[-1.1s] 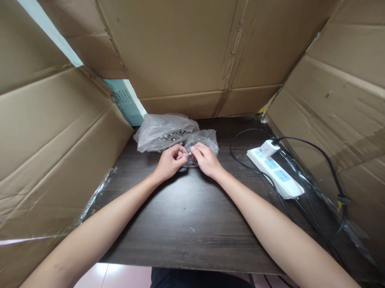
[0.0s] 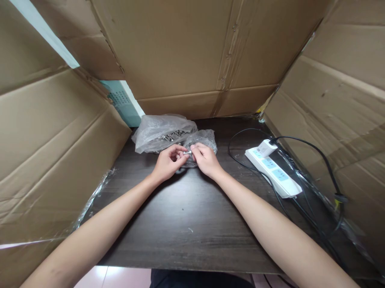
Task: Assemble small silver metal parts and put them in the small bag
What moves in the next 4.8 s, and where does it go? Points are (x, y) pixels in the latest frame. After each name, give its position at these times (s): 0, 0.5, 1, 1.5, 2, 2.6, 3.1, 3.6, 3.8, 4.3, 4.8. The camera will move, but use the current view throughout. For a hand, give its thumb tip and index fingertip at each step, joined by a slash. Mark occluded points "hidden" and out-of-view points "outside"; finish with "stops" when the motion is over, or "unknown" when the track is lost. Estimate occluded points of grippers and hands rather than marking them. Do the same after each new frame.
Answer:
right hand: (191, 145)/(195, 159) (191, 146)/(193, 159) (190, 151)/(192, 159) (191, 152)/(191, 152) (191, 145)/(194, 159) (190, 151)/(192, 157) (192, 153)/(191, 154) (191, 146)/(194, 158) (192, 152)/(191, 154) (190, 146)/(194, 159) (189, 149)/(190, 159)

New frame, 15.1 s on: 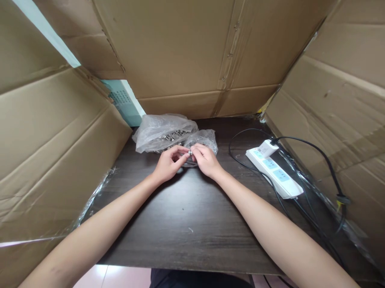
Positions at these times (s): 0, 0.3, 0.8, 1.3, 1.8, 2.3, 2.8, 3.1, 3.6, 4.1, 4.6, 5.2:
left hand: (190, 155)/(189, 153) (189, 154)/(188, 151) (189, 154)/(188, 152) (190, 155)/(189, 152) (190, 154)/(189, 152) (189, 153)/(188, 151) (190, 155)/(189, 153) (189, 153)/(187, 151) (190, 155)/(189, 153) (189, 154)/(187, 153) (191, 161)/(191, 151) (159, 137)/(159, 127)
right hand: (191, 147)/(194, 160) (191, 151)/(193, 156) (191, 148)/(192, 158) (191, 149)/(194, 161) (190, 151)/(193, 158) (191, 150)/(191, 156) (191, 149)/(194, 160) (190, 151)/(191, 155) (190, 149)/(195, 159) (189, 150)/(192, 158) (190, 149)/(194, 160) (206, 143)/(202, 149)

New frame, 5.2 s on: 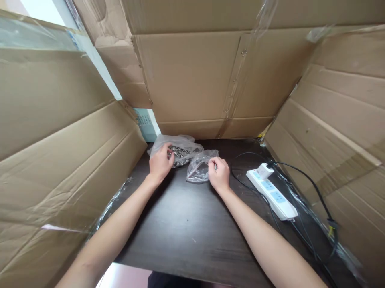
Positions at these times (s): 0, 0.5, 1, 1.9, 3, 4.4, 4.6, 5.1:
silver bolt: hidden hidden hidden (205, 165) (201, 173) (202, 174) (202, 174) (202, 177)
left hand: (172, 153)/(172, 145) (205, 177)/(207, 173) (203, 180)/(204, 164) (199, 173)/(202, 162) (200, 175)/(199, 175) (200, 177)/(199, 176) (199, 177)/(199, 175) (199, 179)/(198, 179)
right hand: (211, 162)/(208, 167) (212, 164)/(211, 155) (208, 166)/(208, 158) (204, 164)/(200, 163) (204, 170)/(200, 158) (199, 173)/(192, 170) (202, 173)/(195, 166) (201, 173)/(194, 167)

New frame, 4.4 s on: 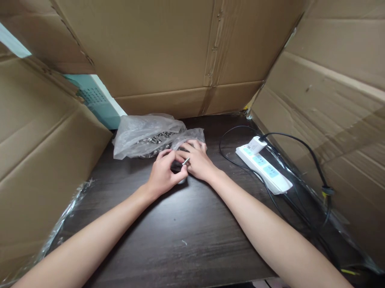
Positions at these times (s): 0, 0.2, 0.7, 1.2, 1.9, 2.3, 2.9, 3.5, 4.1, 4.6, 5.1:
silver bolt: (186, 162) (186, 160) (186, 165) (186, 165) (184, 165) (182, 160) (183, 159) (179, 154) stops
left hand: (184, 166)/(182, 165) (183, 165)/(182, 163) (182, 169)/(182, 168) (182, 168)/(181, 169) (181, 167)/(180, 168) (180, 165)/(179, 164) (182, 165)/(181, 162) (178, 159)/(176, 158) (179, 157)/(177, 157) (179, 156)/(176, 155) (175, 157)/(174, 155)
right hand: (183, 160)/(173, 157) (186, 159)/(177, 153) (185, 159)/(175, 153) (183, 156)/(178, 152) (179, 153)/(180, 152) (181, 157)/(179, 153) (178, 160)/(178, 155) (184, 151)/(179, 151) (182, 151)/(177, 149) (181, 151)/(174, 150) (189, 153)/(185, 152)

